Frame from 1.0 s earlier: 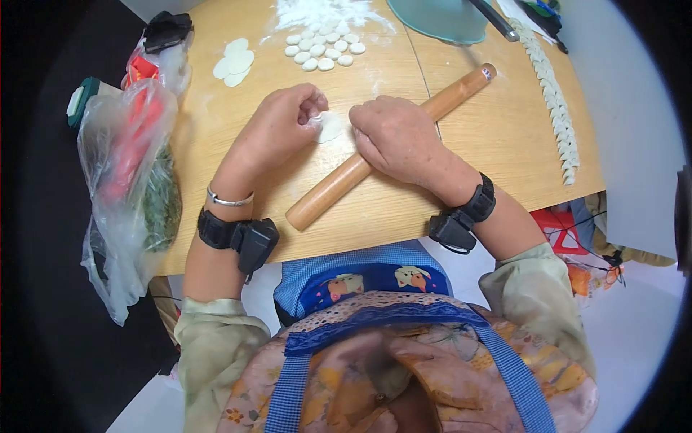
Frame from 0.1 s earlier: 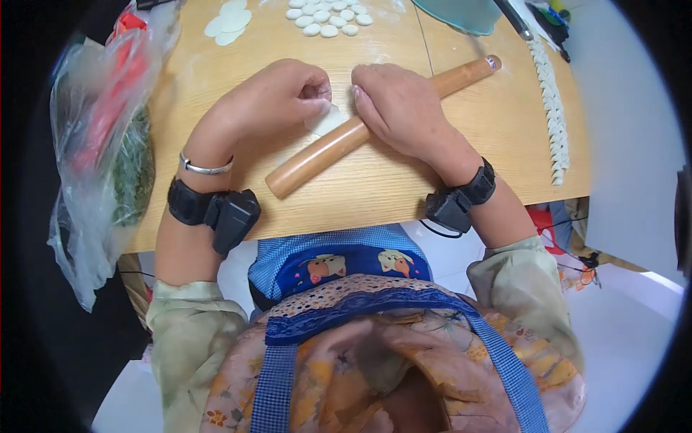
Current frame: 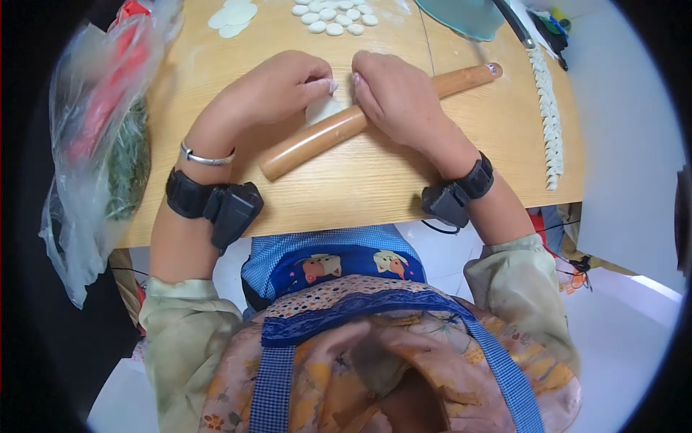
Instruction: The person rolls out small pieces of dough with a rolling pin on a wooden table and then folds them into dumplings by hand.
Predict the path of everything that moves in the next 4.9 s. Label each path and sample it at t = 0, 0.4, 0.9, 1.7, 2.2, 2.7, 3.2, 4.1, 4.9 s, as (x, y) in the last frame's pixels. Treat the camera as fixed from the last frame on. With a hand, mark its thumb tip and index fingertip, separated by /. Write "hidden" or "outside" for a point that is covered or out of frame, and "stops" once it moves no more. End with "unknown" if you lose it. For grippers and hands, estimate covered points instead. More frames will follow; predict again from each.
wooden rolling pin: (382, 110) (371, 93) (390, 134) (374, 96) (379, 118) (384, 125) (371, 93) (380, 114) (382, 129)
round white dough wrapper: (322, 109) (331, 104) (344, 98) (323, 92) (325, 109) (320, 110) (320, 109) (321, 107) (331, 100)
left hand: (329, 90)/(320, 90) (323, 86)/(313, 90) (336, 95)/(337, 94) (328, 72)/(324, 75) (316, 97)/(319, 88) (326, 96)/(323, 95) (327, 86)/(315, 88) (329, 84)/(316, 86) (322, 97)/(321, 93)
right hand: (354, 79)/(363, 78) (346, 53)/(355, 52) (382, 122)/(387, 119) (340, 59)/(350, 58) (362, 97)/(372, 95) (368, 111)/(377, 105) (337, 59)/(349, 56) (359, 88)/(369, 84) (367, 123)/(379, 118)

